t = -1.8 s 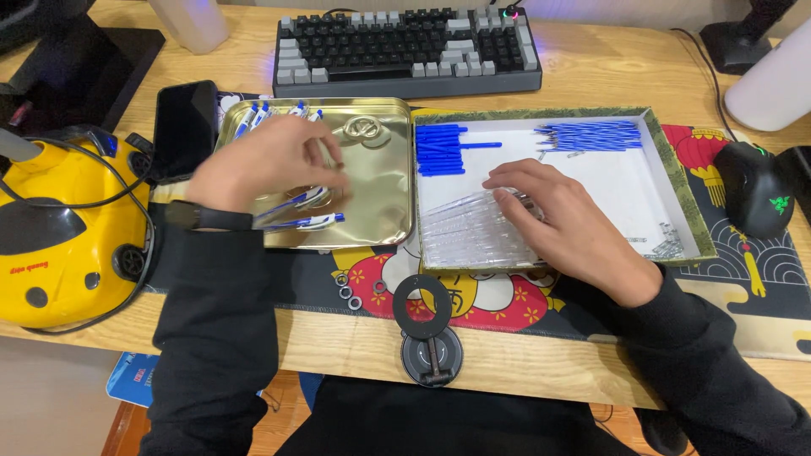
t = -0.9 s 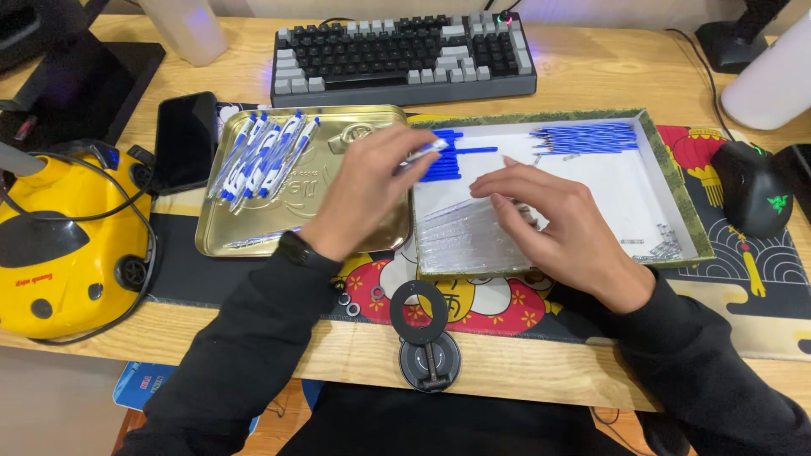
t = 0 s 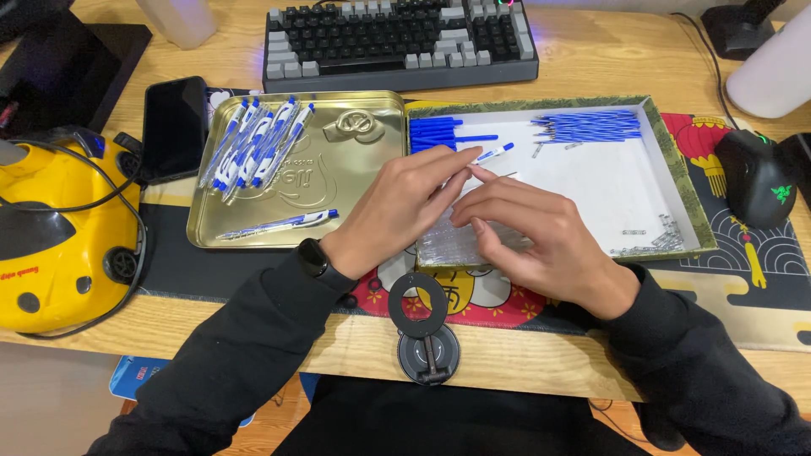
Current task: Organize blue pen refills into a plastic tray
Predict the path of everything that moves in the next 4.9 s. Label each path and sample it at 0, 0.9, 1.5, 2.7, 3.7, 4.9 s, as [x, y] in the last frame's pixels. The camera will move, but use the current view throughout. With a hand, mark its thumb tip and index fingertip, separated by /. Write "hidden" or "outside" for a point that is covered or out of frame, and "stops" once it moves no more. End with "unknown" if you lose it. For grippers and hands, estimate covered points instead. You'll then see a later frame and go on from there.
clear pen barrel with white clip: [479, 161] [483, 149] [480, 164] [490, 170] [464, 179] [449, 192]
blue pen plunger tube: [506, 148] [506, 134] [497, 152] [503, 165] [502, 166] [474, 165]
left hand: [463, 171]/[485, 152] [457, 171]/[490, 138] [454, 193]/[487, 157] [479, 176]/[509, 152] [478, 179]/[495, 166] [473, 184]/[462, 199]
right hand: [469, 220]/[455, 228] [466, 219]/[459, 220] [471, 226]/[462, 230] [534, 150]/[531, 201] [523, 157]/[502, 160] [483, 171]/[478, 168]

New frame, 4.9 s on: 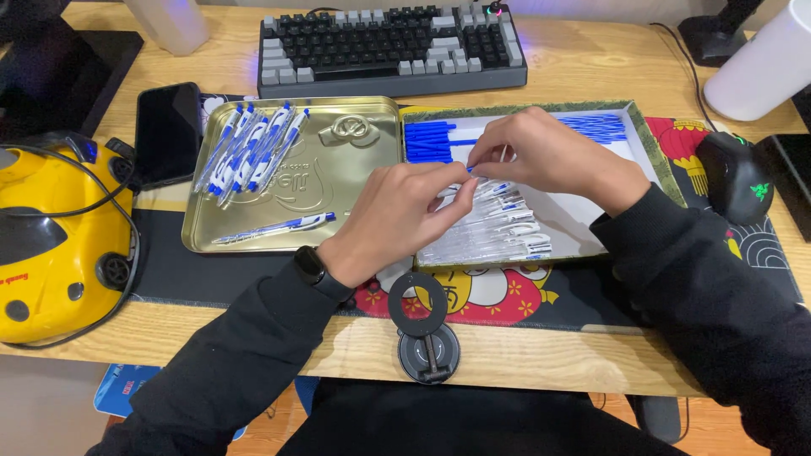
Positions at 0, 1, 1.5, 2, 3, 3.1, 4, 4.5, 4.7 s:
clear pen barrel with white clip: [449, 191] [443, 190] [407, 153] [363, 128] [366, 131] stops
blue pen plunger tube: [464, 142] [464, 142] [464, 142] [464, 142] [464, 142] [464, 142] [464, 142] [467, 144] [469, 126]
left hand: [472, 183]/[461, 198] [470, 176]/[463, 188] [435, 135]/[429, 156] [385, 97]/[374, 140] [389, 100]/[375, 144] [391, 101]/[373, 143] [398, 108]/[377, 153] [392, 106]/[385, 152] [395, 106]/[376, 150]
right hand: [479, 173]/[474, 170] [450, 167]/[459, 160] [454, 158]/[457, 157] [437, 155]/[441, 146] [434, 176]/[441, 177] [435, 172]/[444, 176] [471, 146]/[489, 163] [475, 151]/[480, 144] [481, 131]/[479, 122]

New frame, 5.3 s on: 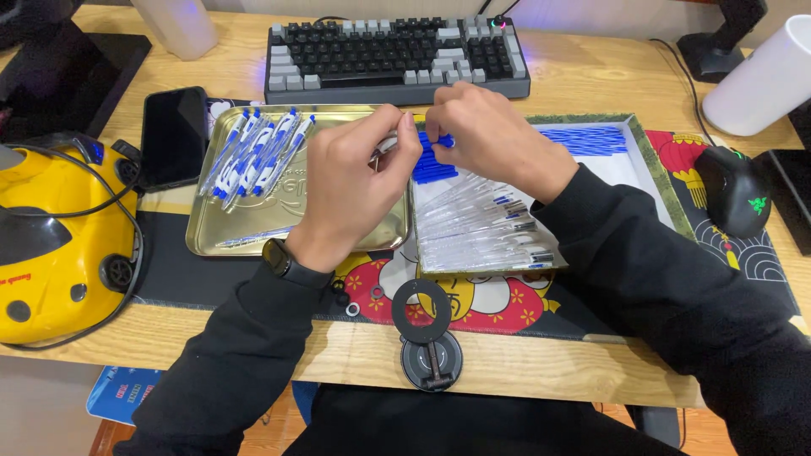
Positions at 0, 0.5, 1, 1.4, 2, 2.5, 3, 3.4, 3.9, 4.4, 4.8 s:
clear pen barrel with white clip: [385, 146] [412, 162] [469, 186] [447, 178] [437, 173] [460, 181] stops
thin blue ink refill: hidden hidden hidden hidden [508, 176] [571, 145] [592, 169] [579, 168] [574, 165] [591, 167] [591, 167]
left hand: [409, 120]/[390, 157] [433, 145]/[415, 173] [460, 190]/[470, 184] [468, 174]/[470, 190] [458, 171]/[479, 170] [450, 179]/[472, 159] stops
right hand: [446, 146]/[442, 142] [436, 143]/[447, 141] [482, 199]/[468, 174] [482, 194]/[469, 184] [509, 180]/[500, 175] [616, 134]/[606, 141] [618, 175]/[620, 170] [587, 177]/[580, 174] [581, 173]/[575, 172] [594, 171]/[587, 170] [597, 170]/[590, 173]

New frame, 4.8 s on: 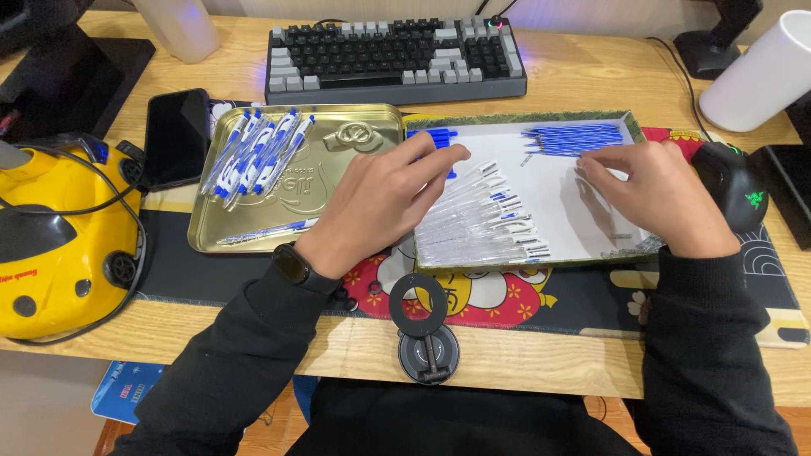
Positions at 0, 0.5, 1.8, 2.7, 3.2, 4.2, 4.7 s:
clear pen barrel with white clip: [451, 175] hidden hidden hidden hidden [439, 179] [479, 163]
left hand: [441, 170]/[459, 156] [447, 175]/[464, 159] [443, 179]/[463, 162] [447, 182]/[468, 165] [458, 182]/[483, 166] [457, 171]/[475, 169] [451, 186]/[487, 138]
right hand: [588, 163]/[582, 167] [485, 187]/[473, 168] [464, 213]/[460, 203] [468, 190]/[455, 193] [471, 179]/[463, 198] [473, 189]/[462, 180] [570, 174]/[564, 172]

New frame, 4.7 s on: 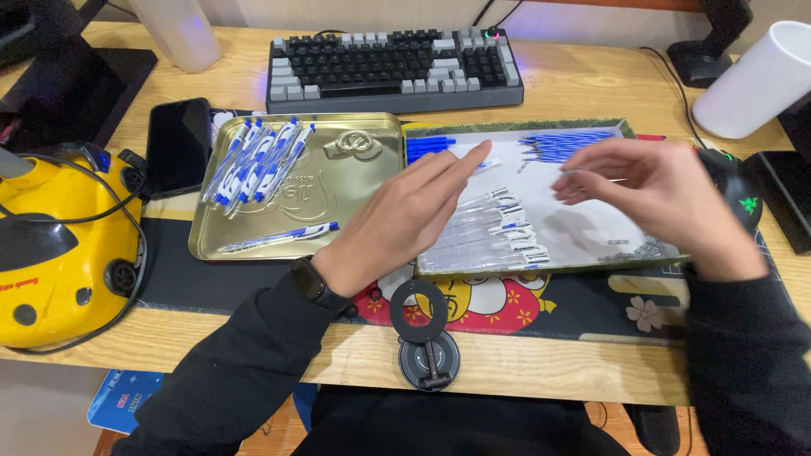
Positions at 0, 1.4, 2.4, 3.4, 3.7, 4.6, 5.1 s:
left hand: [452, 192]/[486, 145] [476, 228]/[512, 214] [474, 226]/[506, 214] [472, 225]/[490, 215] [468, 225]/[485, 219] [467, 218]/[459, 224] [463, 218]/[458, 224]
right hand: [568, 180]/[562, 178] [507, 199]/[492, 184] [513, 168]/[464, 183] [498, 187]/[472, 192] [482, 199]/[471, 203] [493, 186]/[488, 186] [489, 179]/[489, 169]

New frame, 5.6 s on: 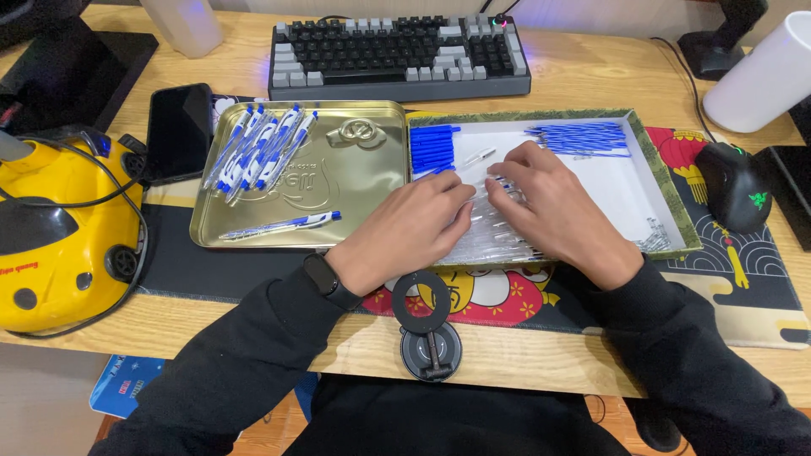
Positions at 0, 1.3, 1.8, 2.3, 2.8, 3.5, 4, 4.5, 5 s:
left hand: [469, 207]/[464, 213] [463, 196]/[451, 207] [456, 191]/[439, 199] [444, 181]/[440, 166] [429, 173]/[440, 152] [424, 163]/[435, 152] [425, 163]/[430, 150] [422, 159]/[430, 151] [415, 163]/[430, 147]
right hand: [487, 183]/[489, 174] [471, 192]/[461, 188] [451, 166]/[440, 145] [451, 174]/[438, 156] [457, 173]/[443, 155] [454, 163]/[448, 153] [451, 169]/[445, 154] [454, 165]/[450, 154] [449, 172]/[447, 165]

